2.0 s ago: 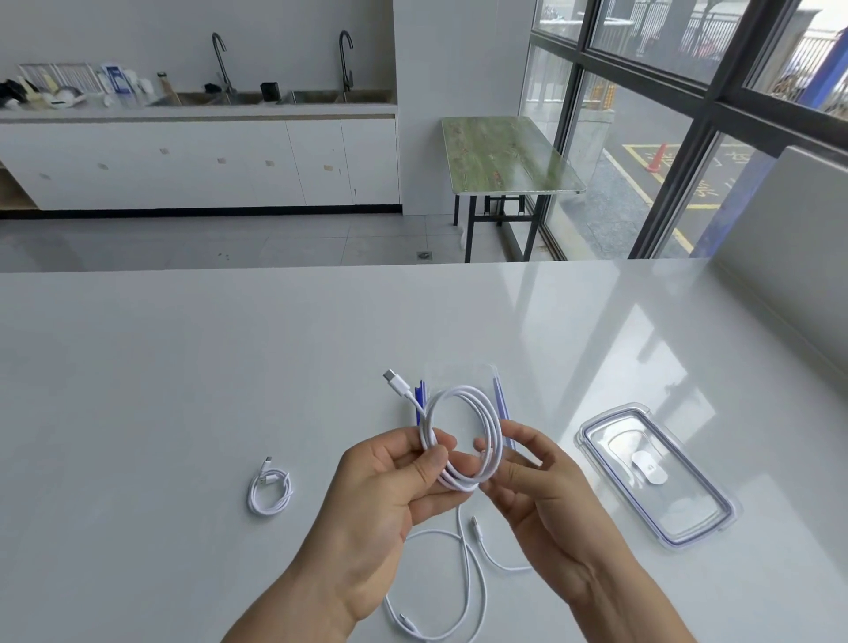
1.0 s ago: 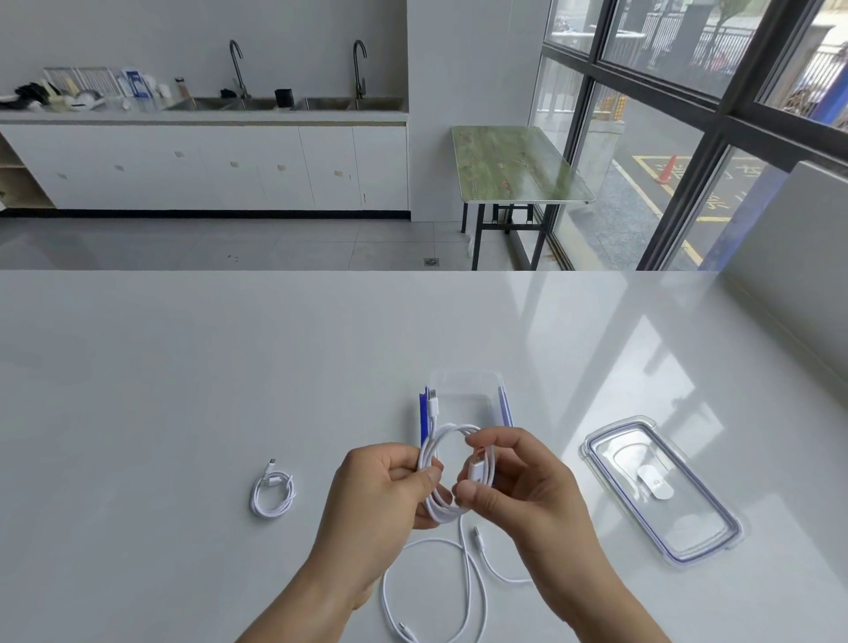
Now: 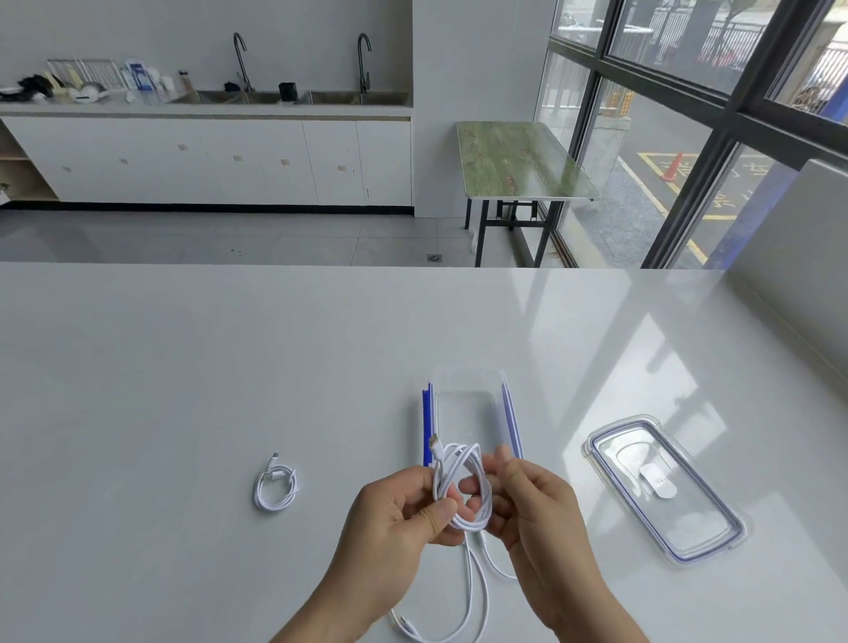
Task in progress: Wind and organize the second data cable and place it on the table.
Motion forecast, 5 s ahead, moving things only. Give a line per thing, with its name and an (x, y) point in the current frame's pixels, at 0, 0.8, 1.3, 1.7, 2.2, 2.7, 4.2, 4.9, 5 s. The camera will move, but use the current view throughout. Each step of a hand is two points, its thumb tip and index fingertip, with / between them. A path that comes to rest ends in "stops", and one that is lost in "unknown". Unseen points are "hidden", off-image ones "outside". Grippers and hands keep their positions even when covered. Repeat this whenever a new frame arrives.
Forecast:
white data cable: (462, 487) (454, 498) (459, 497) (464, 515) (453, 512) (468, 512) (440, 529) (415, 536) (414, 536)
left hand: (455, 501)/(476, 501) (437, 503)/(451, 492) (431, 477)/(448, 475) (445, 499)/(465, 495) (439, 489)/(448, 476) (430, 488)/(449, 474) (420, 509)/(425, 463) (394, 516)/(394, 513) (403, 520)/(405, 508)
right hand: (490, 455)/(467, 471) (474, 492)/(472, 461) (480, 487)/(481, 475) (466, 490)/(468, 482) (457, 498)/(452, 484) (472, 494)/(464, 487) (461, 487)/(462, 490) (442, 504)/(450, 503) (441, 503)/(446, 495)

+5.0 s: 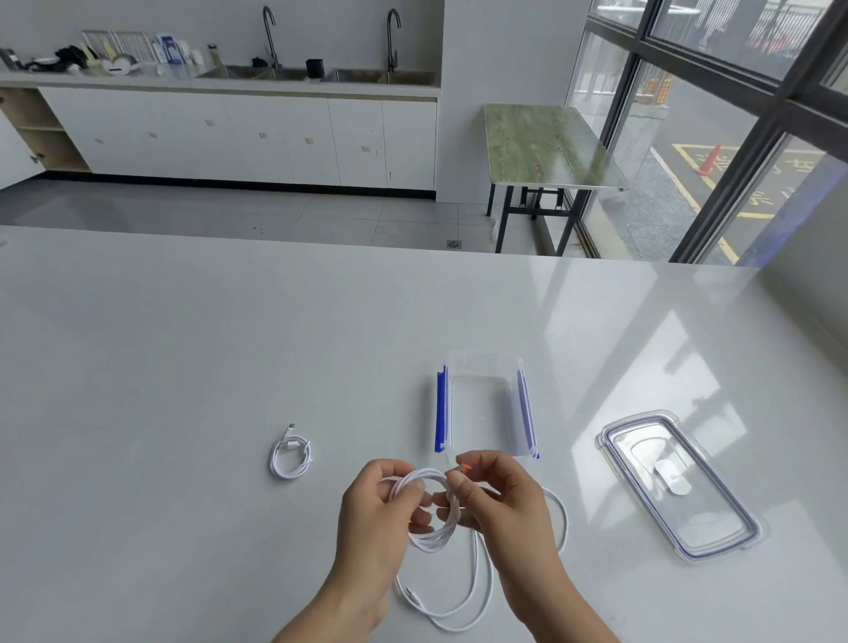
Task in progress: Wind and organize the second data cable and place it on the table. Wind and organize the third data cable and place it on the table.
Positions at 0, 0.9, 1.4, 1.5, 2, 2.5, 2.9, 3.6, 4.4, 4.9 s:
white data cable: (425, 509) (424, 522) (386, 503) (372, 503) (260, 512) (247, 509) stops
white data cable: (474, 559) (474, 559) (474, 559) (474, 559) (474, 559) (474, 559) (474, 559) (474, 559) (486, 547) (482, 548)
left hand: (414, 494)/(417, 483) (405, 501)/(424, 479) (363, 488)/(376, 465) (345, 490)/(350, 463) (228, 521)/(238, 496) (220, 511)/(237, 494) (219, 511)/(233, 494) (298, 514)/(307, 491) (450, 545)/(458, 532) (482, 470)/(512, 491)
right hand: (453, 480)/(459, 473) (417, 507)/(435, 476) (416, 494)/(409, 502) (402, 491)/(396, 498) (289, 504)/(283, 513) (272, 509)/(263, 515) (275, 504)/(268, 505) (365, 515)/(361, 514) (515, 555)/(523, 562) (480, 524)/(486, 527)

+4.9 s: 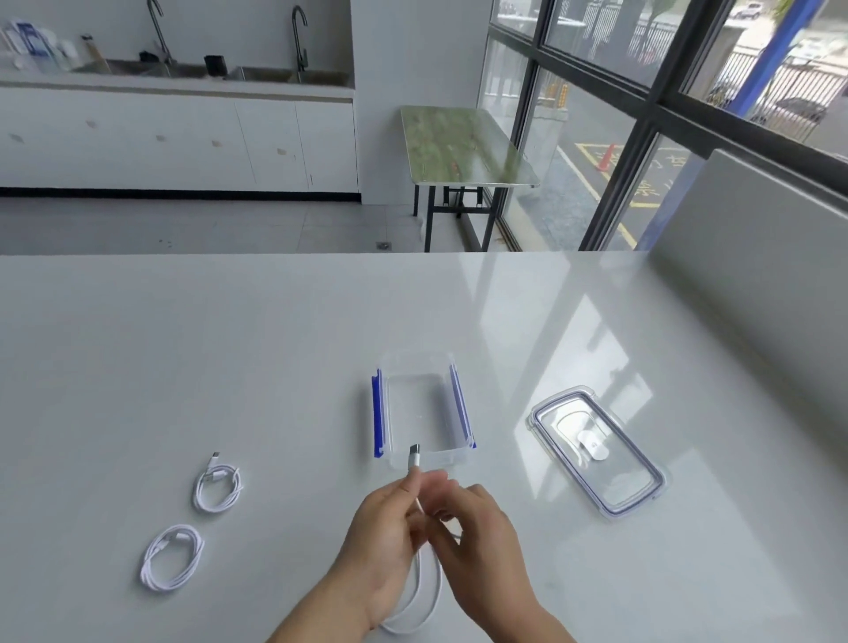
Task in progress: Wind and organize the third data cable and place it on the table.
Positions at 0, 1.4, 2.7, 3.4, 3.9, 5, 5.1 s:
white data cable: (424, 546) (350, 507) (305, 442) (338, 496) (320, 459) (330, 450) (329, 445)
left hand: (418, 469)/(449, 485) (277, 412)/(354, 411) (193, 371)/(331, 374) (271, 399)/(388, 488) (275, 395)/(379, 437) (296, 398)/(394, 416) (290, 389)/(390, 398)
right hand: (420, 522)/(426, 525) (384, 532)/(358, 518) (341, 561)/(312, 590) (361, 442)/(388, 463) (315, 432)/(316, 432) (364, 372)/(375, 403) (371, 375)/(366, 407)

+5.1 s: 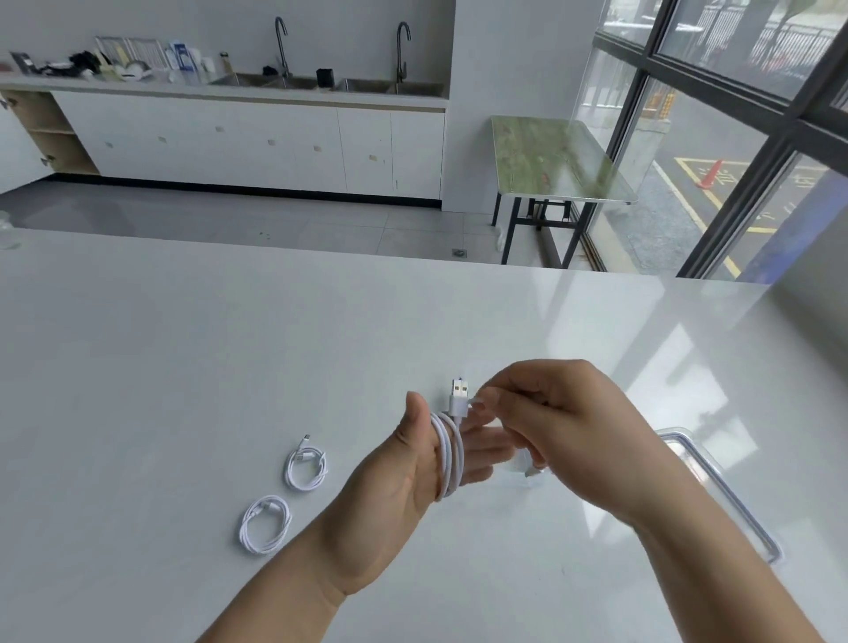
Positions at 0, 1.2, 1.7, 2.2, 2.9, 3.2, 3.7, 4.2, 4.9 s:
white data cable: (448, 453) (452, 451) (459, 471) (457, 484) (476, 481) (466, 483) (466, 496) (499, 508) (493, 517)
left hand: (431, 396)/(502, 415) (457, 414)/(473, 437) (465, 443)/(476, 463) (472, 456)/(475, 476) (502, 452)/(518, 471) (492, 472)/(499, 501) (455, 480)/(462, 495) (468, 483)/(481, 506) (476, 495)/(492, 509)
right hand: (493, 390)/(486, 421) (493, 481)/(502, 434) (486, 432)/(466, 435) (484, 442)/(484, 456) (494, 461)/(498, 455) (485, 455)/(484, 464) (508, 454)/(504, 460) (537, 491)/(532, 486) (500, 510)/(482, 487)

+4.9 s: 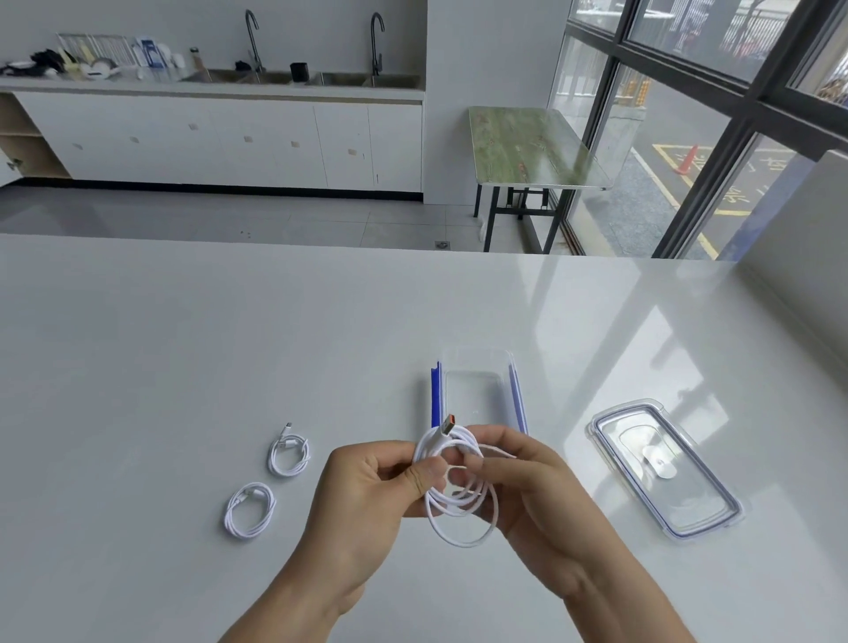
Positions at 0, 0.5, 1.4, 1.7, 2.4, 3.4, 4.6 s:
white data cable: (457, 477) (437, 452) (455, 464) (454, 465) (447, 456) (459, 472) (463, 466)
left hand: (441, 458)/(455, 470) (417, 444)/(431, 461) (444, 452)/(457, 455) (439, 453)/(456, 454) (427, 450)/(437, 471) (429, 460)/(442, 474) (426, 457)/(445, 466)
right hand: (464, 471)/(447, 451) (562, 414)/(578, 406) (464, 448)/(465, 419) (451, 449)/(438, 440) (549, 416)/(542, 418) (526, 446)/(527, 426) (484, 442)/(468, 434)

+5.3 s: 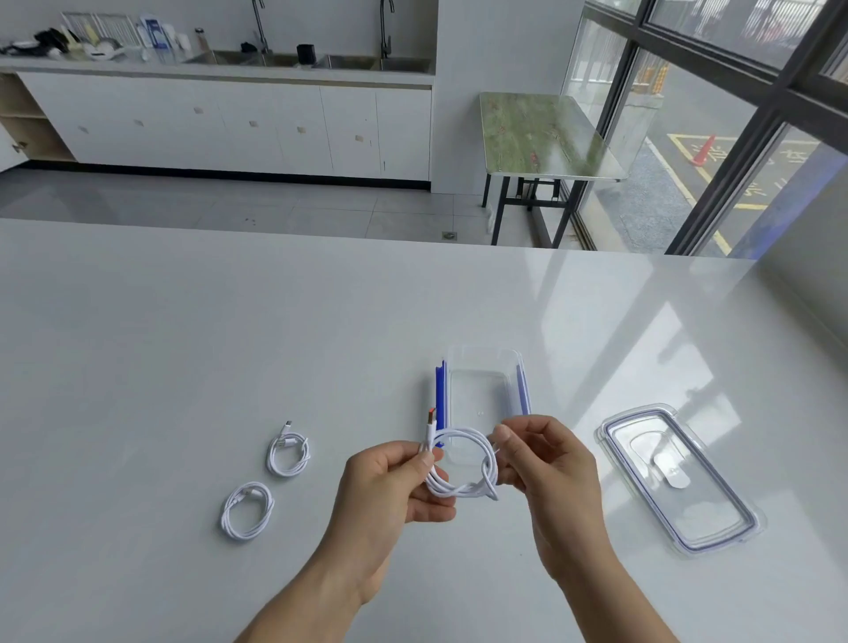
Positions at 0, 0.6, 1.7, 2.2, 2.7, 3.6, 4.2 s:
white data cable: (461, 463) (464, 487) (448, 458) (435, 445) (421, 439) (465, 484) (466, 472)
left hand: (431, 456)/(448, 465) (433, 471)/(455, 475) (415, 453)/(431, 458) (404, 440)/(420, 445) (392, 436)/(408, 439) (440, 476)/(459, 484) (430, 473)/(447, 486)
right hand: (499, 433)/(501, 436) (482, 462)/(476, 434) (504, 502)/(493, 490) (455, 528)/(440, 498) (454, 505)/(451, 501) (480, 476)/(472, 446) (523, 437)/(518, 431)

